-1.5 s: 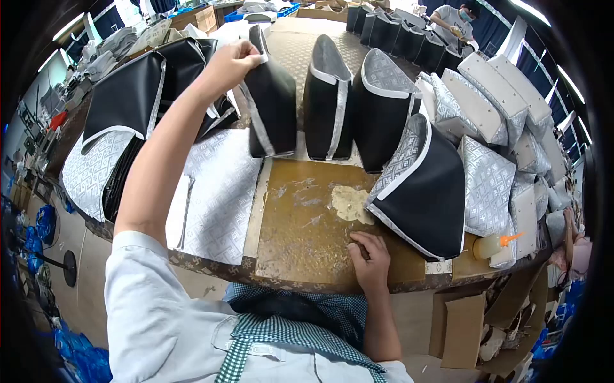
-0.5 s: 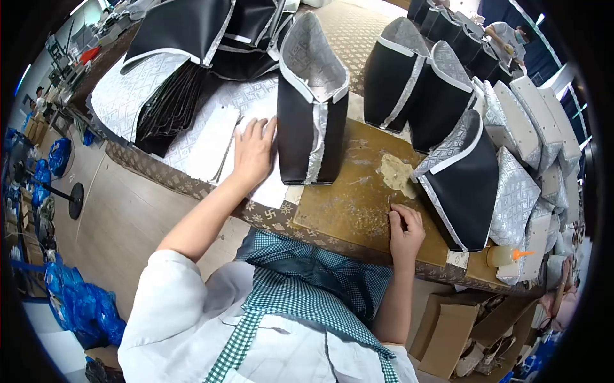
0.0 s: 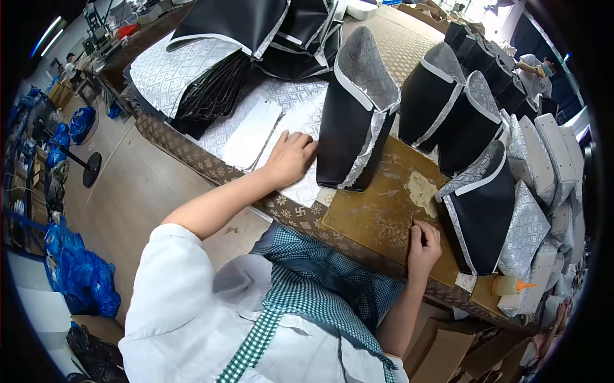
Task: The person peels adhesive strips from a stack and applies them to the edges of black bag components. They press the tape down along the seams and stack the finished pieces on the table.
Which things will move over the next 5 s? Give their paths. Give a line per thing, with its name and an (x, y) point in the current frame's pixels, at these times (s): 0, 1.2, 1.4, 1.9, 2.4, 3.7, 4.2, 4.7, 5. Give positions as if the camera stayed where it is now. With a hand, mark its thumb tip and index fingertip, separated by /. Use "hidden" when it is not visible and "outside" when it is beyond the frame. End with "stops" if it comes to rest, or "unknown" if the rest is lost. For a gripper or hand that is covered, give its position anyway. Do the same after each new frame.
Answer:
stack of white adhesive strips: (252, 136) (262, 150) (260, 150) (253, 150) (258, 138) (278, 117) stops
silver patterned adhesive strip: hidden hidden hidden hidden (266, 154) (366, 220) (335, 219) (261, 191) (288, 203)
silver patterned adhesive strip: hidden hidden hidden hidden (261, 140) (395, 219) (397, 259) (418, 245) (411, 248)
left hand: (310, 156)/(315, 143) (259, 140)/(253, 122) (258, 140)/(254, 118) (253, 153)/(244, 130) (260, 191)/(260, 181) (368, 216)/(369, 211) (341, 183)/(341, 194) (244, 148)/(253, 157) (275, 162)/(281, 173)
right hand: (416, 227)/(417, 223) (257, 186)/(261, 179) (260, 180)/(265, 180) (273, 163)/(274, 168) (280, 155)/(283, 154) (368, 235)/(377, 221) (372, 273)/(387, 270) (416, 230)/(413, 236) (404, 219)/(416, 212)

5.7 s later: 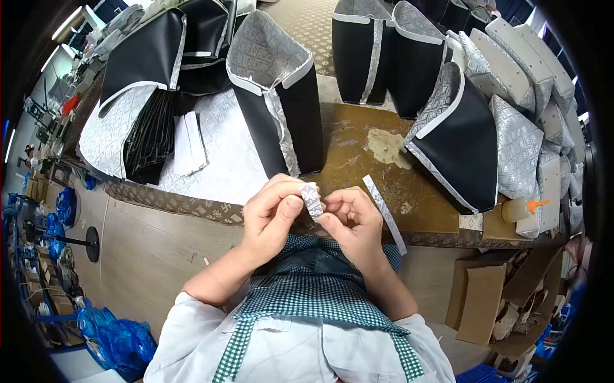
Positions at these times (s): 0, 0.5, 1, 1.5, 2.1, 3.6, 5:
black bag shell with silver lining: (277, 98) (277, 98) (279, 97) (279, 95) (281, 100) (279, 114) (280, 117)
silver patterned adhesive strip: (312, 200) (330, 180) (302, 153) (292, 151) (283, 145) (286, 138) (288, 138)
left hand: (296, 202)/(306, 191) (297, 120)/(261, 67) (273, 112)/(273, 92) (282, 141)/(266, 91) (282, 130)/(266, 95) (281, 106)/(274, 97) (278, 95)/(271, 92)
right hand: (320, 215)/(326, 208) (333, 199)/(337, 199) (311, 171)/(317, 170) (300, 160)/(305, 160) (291, 165)/(295, 162) (292, 160)/(288, 152) (353, 218)/(354, 198)

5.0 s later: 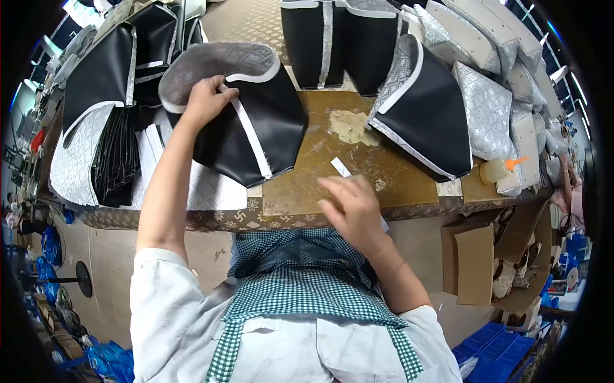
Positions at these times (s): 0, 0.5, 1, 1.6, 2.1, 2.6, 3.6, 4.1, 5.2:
black bag shell with silver lining: (240, 115) (210, 100) (216, 109) (218, 112) (215, 116) (220, 120) (227, 120) (231, 118) (223, 120)
silver patterned adhesive strip: (249, 134) (176, 124) hidden hidden hidden hidden hidden hidden hidden
silver patterned adhesive strip: (345, 172) (352, 181) (343, 182) (278, 162) (254, 143) (253, 133) (251, 127) (241, 130) (235, 122)
left hand: (233, 92)/(226, 91) (175, 40)/(182, 6) (161, 52)/(184, 32) (242, 88)/(225, 101) (240, 98)/(226, 101) (245, 111)/(236, 93) (235, 93)/(231, 71) (226, 97)/(220, 87) (229, 105)/(228, 89)
right hand: (327, 203)/(324, 183) (356, 192)/(362, 188) (353, 190)/(359, 192) (281, 165)/(284, 164) (263, 147)/(265, 148) (272, 159)/(275, 160) (272, 159)/(277, 161) (265, 158)/(274, 157) (244, 164)/(240, 135)

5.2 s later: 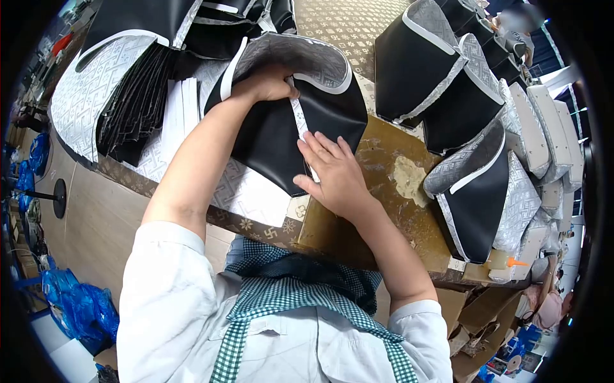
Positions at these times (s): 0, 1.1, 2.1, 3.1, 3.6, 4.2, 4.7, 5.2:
black bag shell with silver lining: (288, 115) (336, 163) (505, 184) (497, 192) stops
black bag shell with silver lining: (139, 19) (139, 19) (139, 19) (135, 3) outside (303, 65) (336, 124) (314, 110)
silver patterned adhesive strip: (301, 124) (349, 229) (482, 220) (470, 234) stops
left hand: (296, 97)/(299, 76) (395, 218)/(389, 193) (378, 283)/(414, 263) (167, 39)/(164, 37) outside unknown
right hand: (298, 180)/(304, 143) (329, 265)/(386, 191) (490, 243)/(479, 227) (397, 211)/(389, 210) (399, 211)/(390, 210) (396, 212)/(388, 210) (397, 213)/(390, 210) (356, 232)/(354, 232)

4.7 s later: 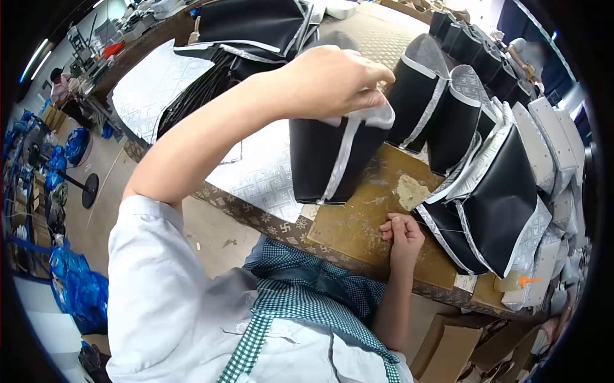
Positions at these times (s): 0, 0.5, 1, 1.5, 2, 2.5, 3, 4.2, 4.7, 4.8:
black bag shell with silver lining: (338, 132) (324, 125) stops
stack of white adhesive strips: (233, 153) (225, 132) (238, 168) (239, 158) (241, 148) (229, 149) (229, 136) (253, 161) stops
silver patterned adhesive strip: hidden hidden hidden hidden (247, 169) (216, 183) (297, 224) (350, 242) (339, 274) (339, 275)
silver patterned adhesive strip: hidden hidden hidden hidden (244, 169) (217, 184) (297, 226) (354, 244) (345, 277) (345, 277)
left hand: (377, 97)/(383, 82) (219, 148)/(208, 130) (219, 183)/(223, 172) (237, 193)/(242, 173) (233, 190)/(241, 169) (235, 176)/(236, 165) (227, 147)/(222, 147) (346, 245)/(339, 244) (352, 256)/(341, 266) (350, 257)/(340, 267)
right hand: (396, 217)/(390, 216) (358, 229)/(356, 230) (253, 222)/(251, 202) (247, 203)/(249, 198) (261, 185)/(262, 183) (235, 241)/(237, 229) (331, 220)/(330, 211) (348, 251)/(355, 233) (352, 269)/(362, 264) (352, 273)/(359, 270)

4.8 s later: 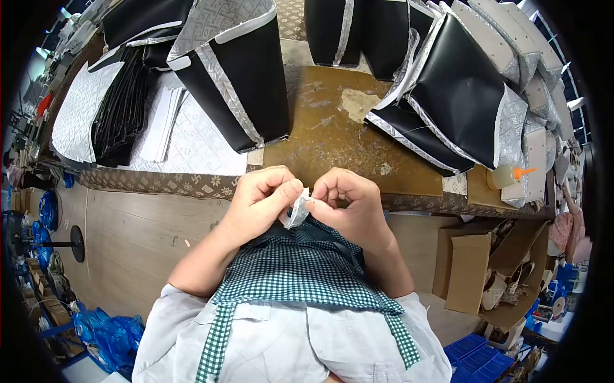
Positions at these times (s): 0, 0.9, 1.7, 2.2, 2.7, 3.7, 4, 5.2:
black bag shell with silver lining: (234, 69) (234, 69) (234, 69) (234, 69) (234, 69) (236, 62) (240, 66) (251, 75)
silver patterned adhesive strip: (296, 210) (287, 206) (208, 188) (224, 185) (268, 164) (238, 107) (242, 114) (248, 97)
silver patterned adhesive strip: (301, 210) (294, 207) (365, 179) (371, 193) (360, 171) stops
left hand: (299, 185)/(294, 201) (287, 188)/(280, 198) (171, 161)/(181, 170) (189, 149)/(199, 163) (249, 150)/(245, 144) (221, 69)/(209, 60) (223, 82)/(205, 68) (242, 51)/(233, 42)
right hand: (311, 204)/(316, 197) (298, 199)/(306, 193) (370, 144)/(372, 147) (339, 139)/(338, 123) (279, 179)/(284, 175) (247, 117)/(249, 117) (246, 116)/(250, 122) (258, 125)/(269, 126)

